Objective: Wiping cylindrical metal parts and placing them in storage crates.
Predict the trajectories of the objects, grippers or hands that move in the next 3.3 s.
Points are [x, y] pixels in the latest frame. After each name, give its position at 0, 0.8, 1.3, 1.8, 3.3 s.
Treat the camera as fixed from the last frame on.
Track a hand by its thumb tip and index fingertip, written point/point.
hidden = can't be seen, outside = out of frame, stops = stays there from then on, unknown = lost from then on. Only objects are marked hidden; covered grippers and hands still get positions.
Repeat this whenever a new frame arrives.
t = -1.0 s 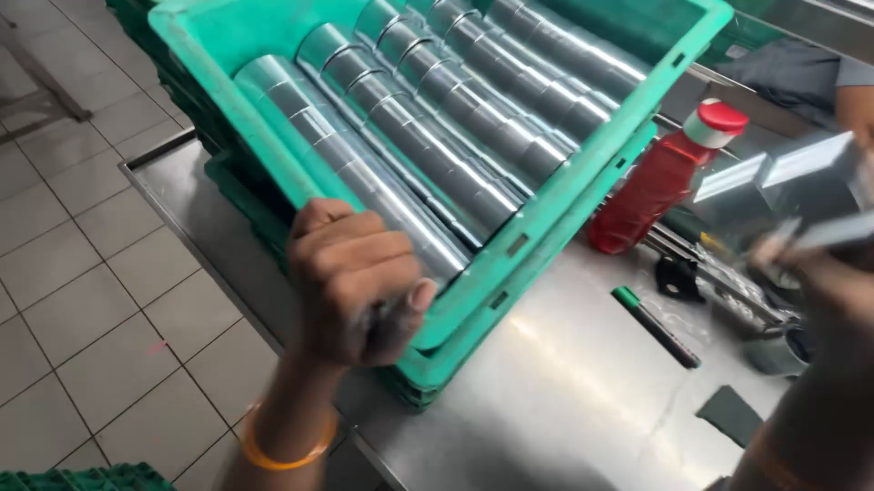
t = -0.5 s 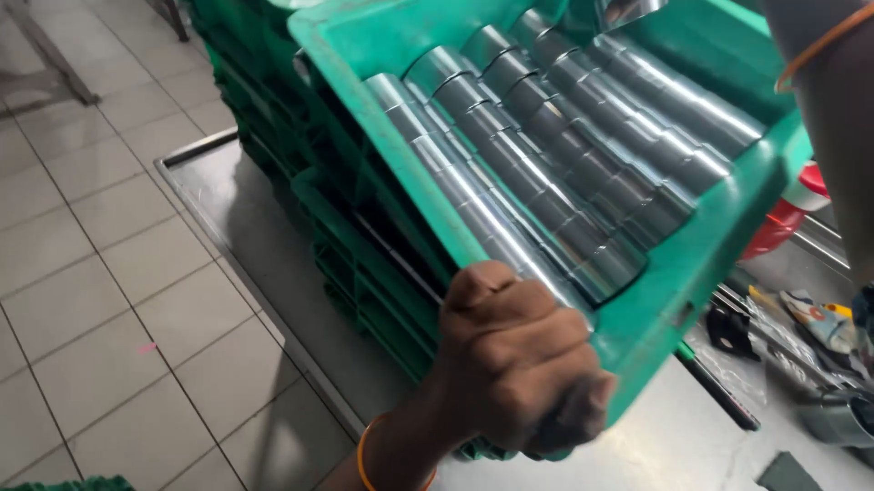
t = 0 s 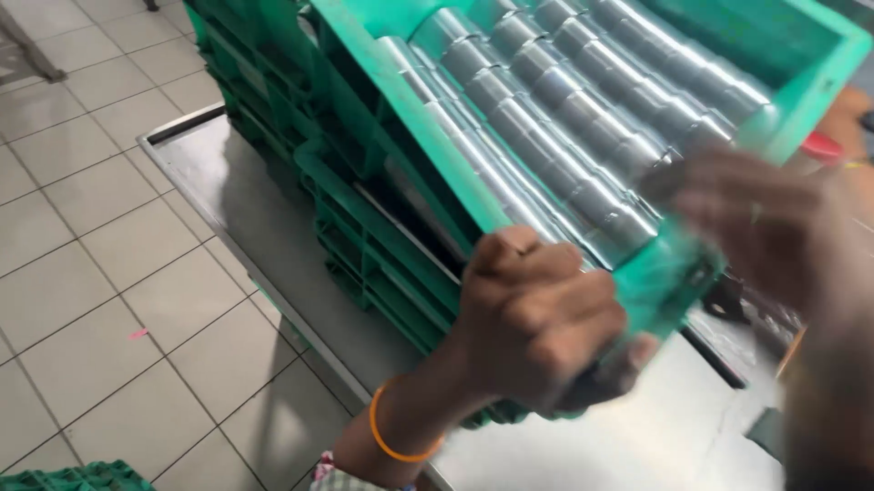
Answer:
green crate filled with metal cylinders: [574, 143] [578, 186] [571, 178] [567, 174] [658, 306]
left hand: [648, 336]/[588, 342] [692, 355]/[626, 334] unknown

